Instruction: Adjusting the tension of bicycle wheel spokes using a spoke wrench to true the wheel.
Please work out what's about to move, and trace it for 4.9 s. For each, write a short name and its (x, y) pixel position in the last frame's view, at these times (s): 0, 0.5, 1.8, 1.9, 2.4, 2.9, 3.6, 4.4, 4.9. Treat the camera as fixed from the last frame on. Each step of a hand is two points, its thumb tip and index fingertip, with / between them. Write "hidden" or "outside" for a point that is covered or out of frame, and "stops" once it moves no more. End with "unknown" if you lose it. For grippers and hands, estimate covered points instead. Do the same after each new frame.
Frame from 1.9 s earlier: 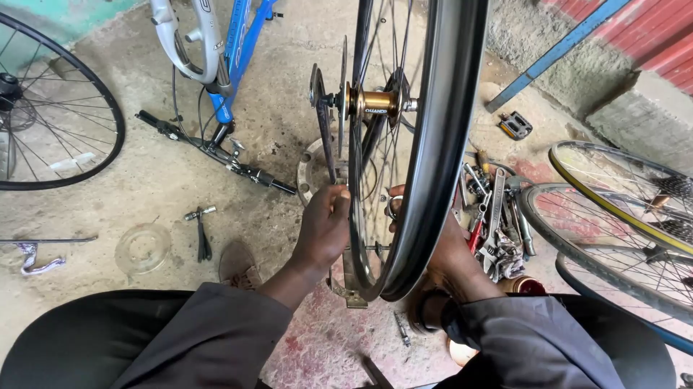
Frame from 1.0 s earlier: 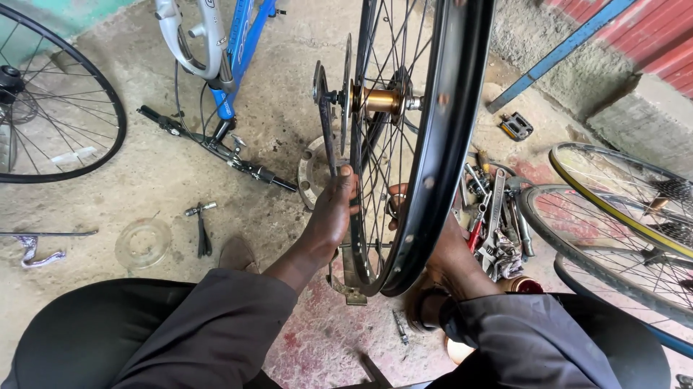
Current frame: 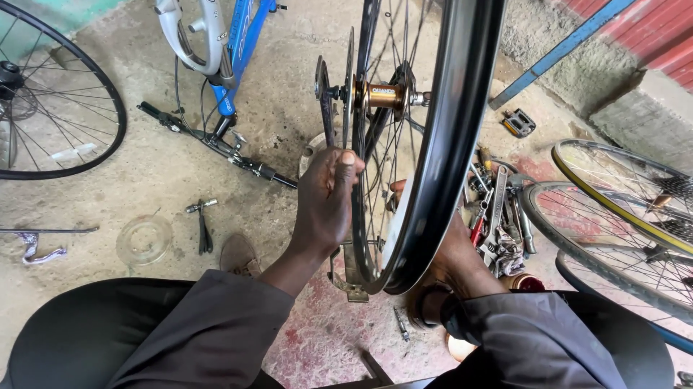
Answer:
small round metal spoke wrench: (393, 201) (399, 206) (396, 204) (397, 204) (397, 207) (395, 203) (389, 214) (381, 226) (374, 237)
left hand: (347, 155)/(363, 165) (358, 174)/(379, 154) (360, 180)/(350, 179) (362, 186)/(353, 177) (368, 198)/(357, 198) (367, 190)/(361, 211) (363, 203)/(364, 188) (370, 205)/(369, 190) (373, 206)/(370, 198)
right hand: (402, 209)/(400, 197) (400, 199)/(396, 190) (406, 204)/(404, 186) (403, 203)/(402, 189) (402, 206)/(400, 194) (400, 206)/(399, 187) (407, 209)/(404, 197) (413, 216)/(408, 208) (382, 230)/(378, 225)

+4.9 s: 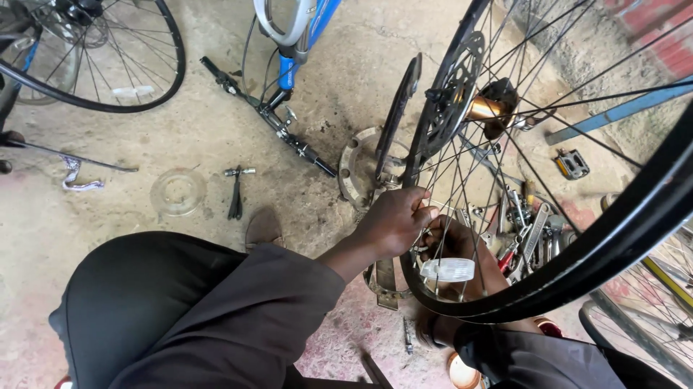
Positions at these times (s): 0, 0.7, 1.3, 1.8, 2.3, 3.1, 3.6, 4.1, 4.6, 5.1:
black bicycle wheel with gold hub: (509, 128) (508, 126) (513, 128) (516, 129) (512, 129) (530, 119) (513, 117) (488, 123) stops
small round metal spoke wrench: (423, 240) (424, 251) (424, 242) (427, 242) (429, 245) (434, 245) (425, 251) (406, 246) (408, 244) (403, 240)
left hand: (433, 210)/(428, 200) (435, 213)/(430, 201) (436, 211)/(430, 201) (436, 209)/(432, 200) (436, 214)/(432, 201) (445, 203)/(439, 198) (437, 214)/(437, 210) (449, 212)/(442, 223) (451, 209)/(440, 212) (442, 209)/(434, 200)
right hand: (434, 236)/(429, 229) (445, 224)/(430, 231) (440, 242)/(434, 233) (449, 244)/(444, 234) (436, 243)/(431, 233) (461, 255)/(453, 212) (475, 227)/(476, 186) (445, 243)/(445, 219) (436, 246)/(437, 225) (438, 245)/(439, 225)

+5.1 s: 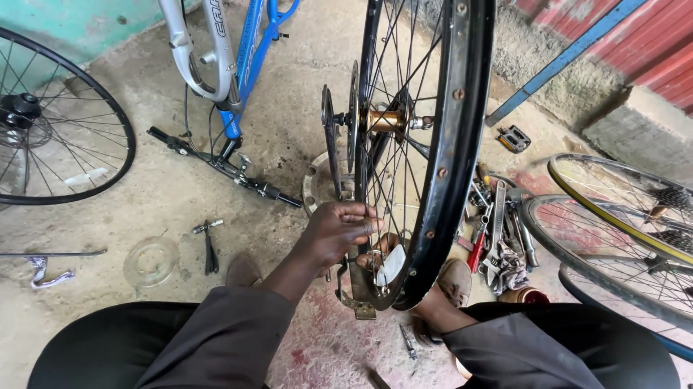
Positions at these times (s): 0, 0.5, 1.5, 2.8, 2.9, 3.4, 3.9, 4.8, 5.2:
black bicycle wheel with gold hub: (409, 137) (412, 142) (421, 143) stops
small round metal spoke wrench: (374, 259) (376, 262) (395, 231) (391, 244) (392, 243) (394, 237) (392, 237) (390, 241) (385, 245)
left hand: (382, 224)/(377, 216) (383, 227)/(380, 217) (374, 218)/(371, 203) (378, 212)/(375, 228) (378, 208)/(374, 226) (389, 206)/(383, 239) (377, 212)/(369, 234) stops
right hand: (407, 256)/(404, 237) (404, 242)/(400, 220) (403, 239)/(398, 222) (410, 242)/(409, 233) (410, 243)/(409, 234) (400, 234)/(400, 225) (394, 234)/(396, 225) (391, 237)/(392, 226) (409, 231)/(407, 224)

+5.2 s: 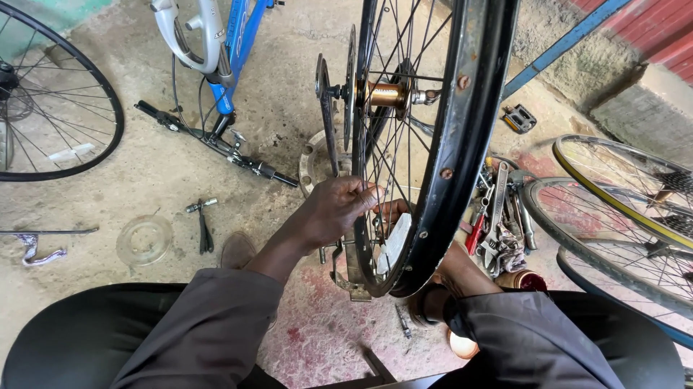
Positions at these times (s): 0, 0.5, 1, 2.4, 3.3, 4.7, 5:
small round metal spoke wrench: (381, 224) (385, 221) (387, 218) (377, 229) (370, 229) (378, 255) (378, 245)
left hand: (375, 191)/(367, 213) (379, 190)/(368, 214) (366, 193)/(361, 205) (382, 192)/(366, 211) (383, 191)/(367, 212) (388, 168)/(379, 209) (391, 188)/(377, 213)
right hand: (406, 209)/(404, 201) (405, 223)/(402, 214) (404, 229)/(399, 220) (403, 239)/(393, 229) (401, 245)/(389, 235) (397, 263)/(362, 242) (399, 241)/(374, 225)

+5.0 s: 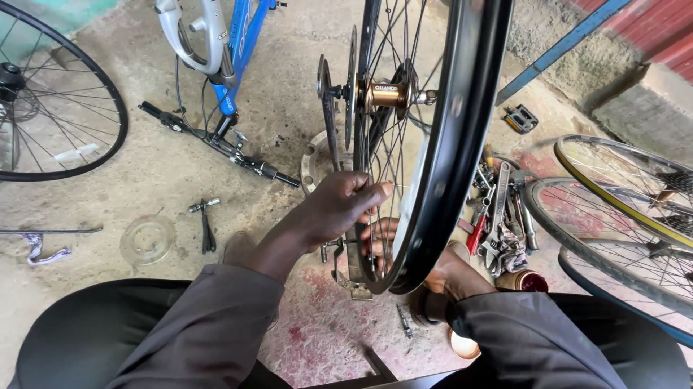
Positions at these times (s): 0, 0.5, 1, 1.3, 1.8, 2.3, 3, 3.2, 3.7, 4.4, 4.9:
black bicycle wheel with gold hub: (416, 118) (422, 117) (418, 115) (407, 117) (403, 94) (406, 112) (412, 113) (410, 112) (418, 93) (398, 82) (404, 88)
small round metal spoke wrench: (377, 244) (391, 221) (403, 199) hidden hidden hidden (435, 111) (437, 105) (442, 93) (444, 128) (446, 161)
metal wheel truing stand: (339, 165) (339, 165) (339, 165) (339, 165) (330, 173) (341, 174) (338, 172) (336, 168) (339, 146) (338, 153) (347, 168)
left hand: (390, 188)/(376, 213) (376, 195)/(367, 207) (349, 154)/(372, 207) (329, 146)/(340, 163) (266, 32)/(306, 58) (321, 55)/(323, 82) (323, 48)/(333, 83) (322, 51)/(330, 81) (322, 19)/(335, 52) (286, 35)/(302, 49) (270, 77)/(287, 95)
right hand: (397, 240)/(373, 224) (400, 206)/(390, 198) (411, 193)/(409, 187) (424, 171)/(417, 174) (415, 73)/(401, 87) (416, 61)/(405, 83) (418, 48)/(390, 84) (425, 45)/(389, 91) (438, 17)/(395, 62) (422, 92)/(418, 88) (451, 130)/(452, 130)

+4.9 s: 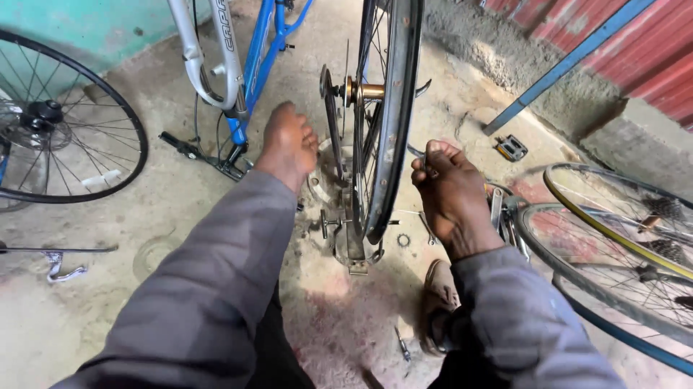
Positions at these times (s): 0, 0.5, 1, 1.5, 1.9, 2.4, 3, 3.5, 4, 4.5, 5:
black bicycle wheel with gold hub: (384, 105) (384, 105) (384, 105) (384, 105) (384, 105) (384, 105) (384, 105) (384, 105) (399, 110) stops
small round metal spoke wrench: (431, 170) (433, 178) (457, 164) (487, 148) (516, 147) (455, 134) (452, 143) (436, 154) (418, 160) (403, 166) (490, 152)
left hand: (286, 100)/(299, 116) (344, 169)/(349, 175) (349, 131)/(351, 154) (284, 115)/(291, 122) (282, 150)/(292, 137) (308, 104)/(309, 99) (311, 145)/(319, 135) (338, 143)/(332, 149) (347, 152)/(353, 154) (364, 157)/(370, 164) (197, 75)/(215, 77)
right hand: (434, 143)/(435, 143) (431, 162)/(429, 161) (415, 164)/(418, 157) (490, 119)/(496, 118) (525, 128)/(523, 120) (459, 110)/(456, 108) (461, 124)/(457, 129) (446, 134)/(446, 134) (413, 141)/(411, 143) (401, 145)/(402, 147) (503, 133)/(495, 128)

